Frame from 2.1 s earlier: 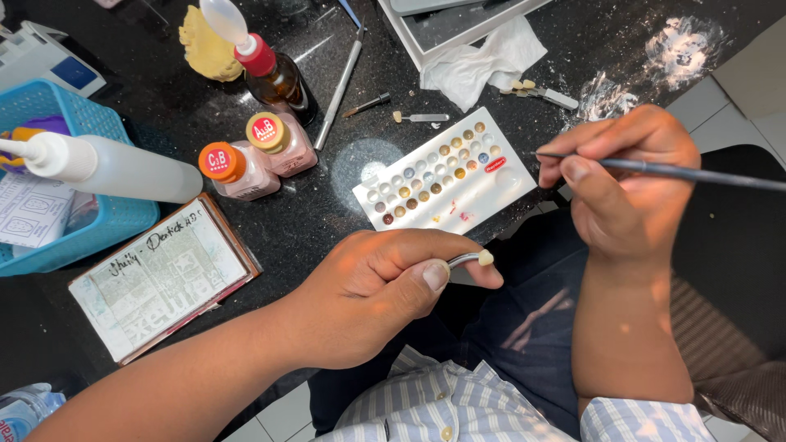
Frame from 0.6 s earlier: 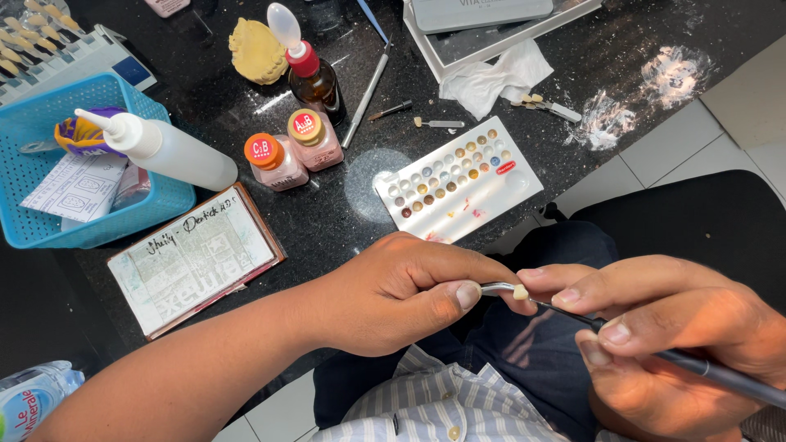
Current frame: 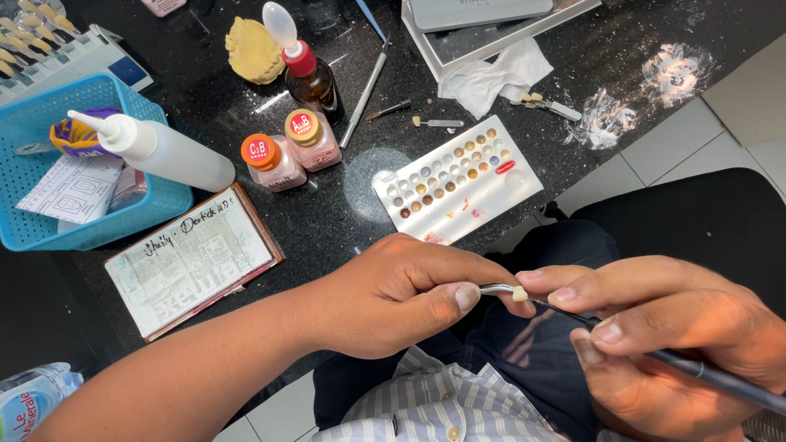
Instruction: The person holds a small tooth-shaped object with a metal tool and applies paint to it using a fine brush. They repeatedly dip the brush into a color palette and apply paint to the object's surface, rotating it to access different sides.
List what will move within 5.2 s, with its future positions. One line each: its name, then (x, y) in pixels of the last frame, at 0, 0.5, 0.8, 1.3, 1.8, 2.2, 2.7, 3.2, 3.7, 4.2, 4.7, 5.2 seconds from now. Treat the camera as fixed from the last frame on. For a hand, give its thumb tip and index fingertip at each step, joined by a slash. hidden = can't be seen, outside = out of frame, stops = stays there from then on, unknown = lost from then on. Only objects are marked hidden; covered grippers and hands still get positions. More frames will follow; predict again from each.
fine dark-handled paintbrush: (669, 356) (670, 357) (668, 358) (668, 350) (669, 348) (672, 352) (670, 349) (666, 350) (669, 355) (671, 347) (664, 359) (640, 377)
curved metal forceps: (490, 289) (491, 289) (491, 289) (493, 291) (493, 291) (493, 292) (493, 293) (493, 296) (495, 299) (481, 307) (474, 307) (476, 323)
small ivory tooth crown: (519, 293) (522, 295) (521, 295) (524, 298) (525, 299) (524, 299) (523, 300) (525, 304) (527, 309) (507, 301) (490, 288) (492, 315)
left hand: (473, 291)/(517, 295) (473, 294)/(517, 298) (479, 296)/(518, 300) (476, 296)/(521, 298) (478, 298)/(519, 302) (480, 297)/(522, 304) (478, 298)/(518, 302) (478, 302)/(515, 302) (474, 308)/(515, 301) (464, 303)/(482, 353) (468, 297)/(475, 345) (466, 322)/(464, 360)
right hand: (577, 336)/(607, 319) (587, 329)/(621, 318) (577, 336)/(601, 319) (587, 331)/(611, 317) (593, 336)/(617, 319) (596, 327)/(622, 315) (592, 337)/(616, 319) (591, 338)/(613, 324) (596, 334)/(621, 324) (598, 319)/(630, 302) (586, 321)/(619, 307) (570, 355)/(598, 333)

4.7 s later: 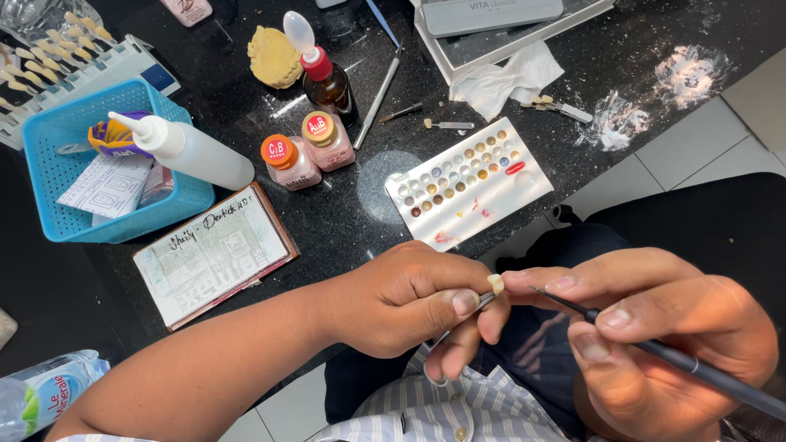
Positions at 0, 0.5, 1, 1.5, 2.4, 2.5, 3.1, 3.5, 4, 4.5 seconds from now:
fine dark-handled paintbrush: (666, 352) (643, 372) (644, 377) (645, 370) (645, 367) (644, 366) (652, 373) (669, 357) (665, 347) (660, 343)
curved metal forceps: (480, 302) (482, 317) (485, 321) (485, 321) (487, 320) (486, 321) (490, 323) (507, 293) (500, 270) (501, 271)
small ivory tooth crown: (496, 284) (498, 309) (502, 313) (501, 314) (502, 314) (502, 314) (506, 318) (526, 294) (520, 276) (523, 277)
left hand: (474, 292)/(481, 339) (472, 314)/(470, 354) (475, 317)/(479, 350) (474, 317)/(473, 356) (476, 318)/(472, 357) (476, 320)/(471, 358) (478, 319)/(482, 354) (467, 314)/(522, 287) (471, 289)/(514, 259) (478, 289)/(516, 258)
right hand: (589, 315)/(622, 301) (574, 350)/(602, 328) (570, 361)/(593, 329) (571, 350)/(596, 321) (576, 347)/(600, 321) (574, 347)/(598, 324) (571, 351)/(601, 327) (613, 334)/(639, 315) (605, 323)/(632, 305) (593, 316)/(620, 293)

